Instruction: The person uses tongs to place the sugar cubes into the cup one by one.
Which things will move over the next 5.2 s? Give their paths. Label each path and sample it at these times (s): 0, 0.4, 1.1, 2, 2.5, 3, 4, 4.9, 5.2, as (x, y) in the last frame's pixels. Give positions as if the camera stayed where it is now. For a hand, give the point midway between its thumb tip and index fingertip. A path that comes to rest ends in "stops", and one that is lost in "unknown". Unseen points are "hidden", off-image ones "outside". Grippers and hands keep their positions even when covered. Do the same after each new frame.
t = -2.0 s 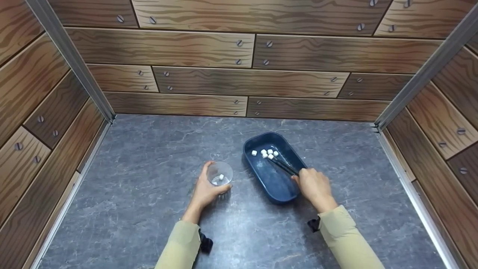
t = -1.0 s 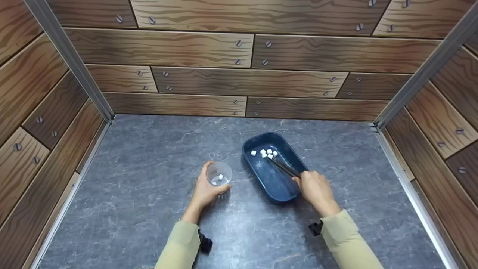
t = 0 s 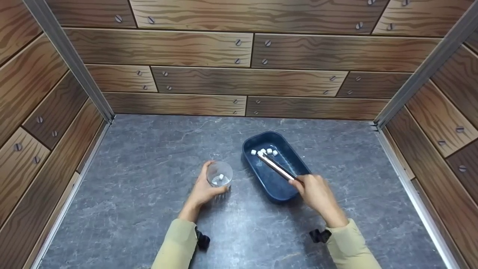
metal tongs: (279, 169) (271, 170) (255, 178) (267, 170) (278, 169) (283, 169) (280, 166) stops
white sugar cube: (260, 153) (251, 155) (233, 164) (223, 182) stops
right hand: (297, 186) (292, 189) (280, 196) (284, 186) (296, 183) (299, 183) (298, 180) stops

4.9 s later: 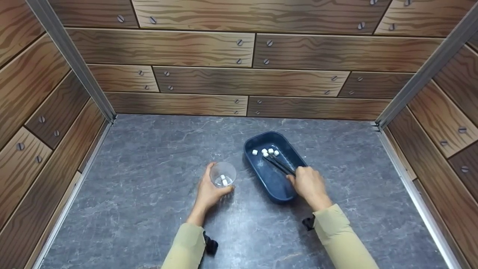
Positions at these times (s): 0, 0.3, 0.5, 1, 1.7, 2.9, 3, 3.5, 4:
metal tongs: (281, 166) (280, 166) (281, 166) (283, 169) (279, 171) (257, 177) (259, 176) (272, 171) (281, 168)
white sugar cube: (265, 155) (265, 155) (266, 154) (267, 155) (260, 155) (226, 181) stops
right hand: (298, 178) (298, 179) (299, 179) (300, 184) (296, 185) (276, 193) (278, 192) (289, 184) (296, 182)

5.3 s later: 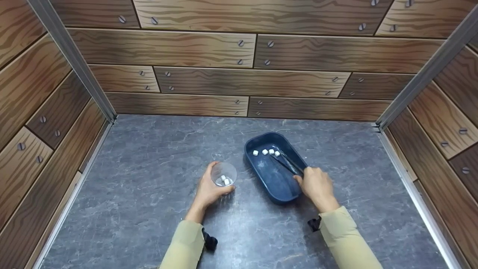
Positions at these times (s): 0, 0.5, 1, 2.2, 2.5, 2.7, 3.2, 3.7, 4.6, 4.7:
metal tongs: (288, 164) (287, 165) (288, 165) (288, 167) (288, 168) (287, 169) (283, 169) (263, 172) (271, 169) (273, 169)
white sugar cube: (277, 153) (276, 154) (274, 154) (273, 155) (271, 154) (269, 154) (263, 152) (242, 156) (229, 181) (229, 181)
right hand: (306, 179) (304, 179) (304, 178) (305, 183) (303, 183) (302, 183) (297, 182) (284, 191) (289, 186) (290, 183)

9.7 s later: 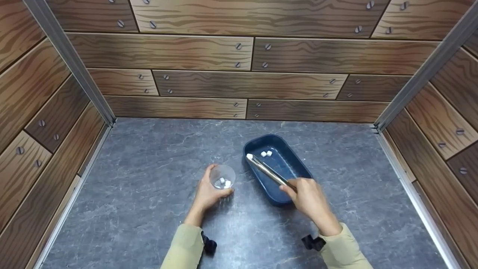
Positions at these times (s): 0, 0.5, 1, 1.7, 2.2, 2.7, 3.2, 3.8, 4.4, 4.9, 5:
metal tongs: (270, 173) (256, 180) (252, 179) (273, 172) (280, 171) (278, 168) (276, 165) stops
white sugar cube: (249, 156) (233, 165) (220, 181) stops
right hand: (288, 190) (280, 199) (274, 199) (292, 185) (297, 185) (296, 182) (293, 179) stops

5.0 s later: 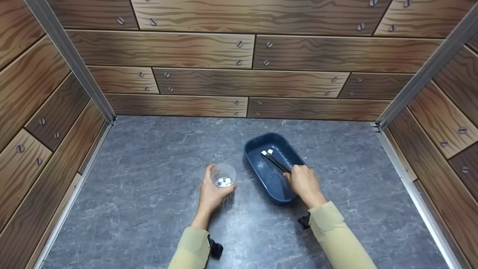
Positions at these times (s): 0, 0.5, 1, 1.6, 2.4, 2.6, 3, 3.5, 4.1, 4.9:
metal tongs: (277, 163) (277, 163) (279, 165) (276, 168) (254, 178) (252, 177) (266, 171) (281, 167) (284, 164) (283, 163)
white sugar cube: (264, 152) (263, 151) (263, 150) (258, 152) (231, 163) (224, 177) stops
right hand: (294, 176) (295, 178) (296, 181) (292, 185) (276, 196) (274, 196) (283, 188) (297, 181) (301, 180) (300, 178)

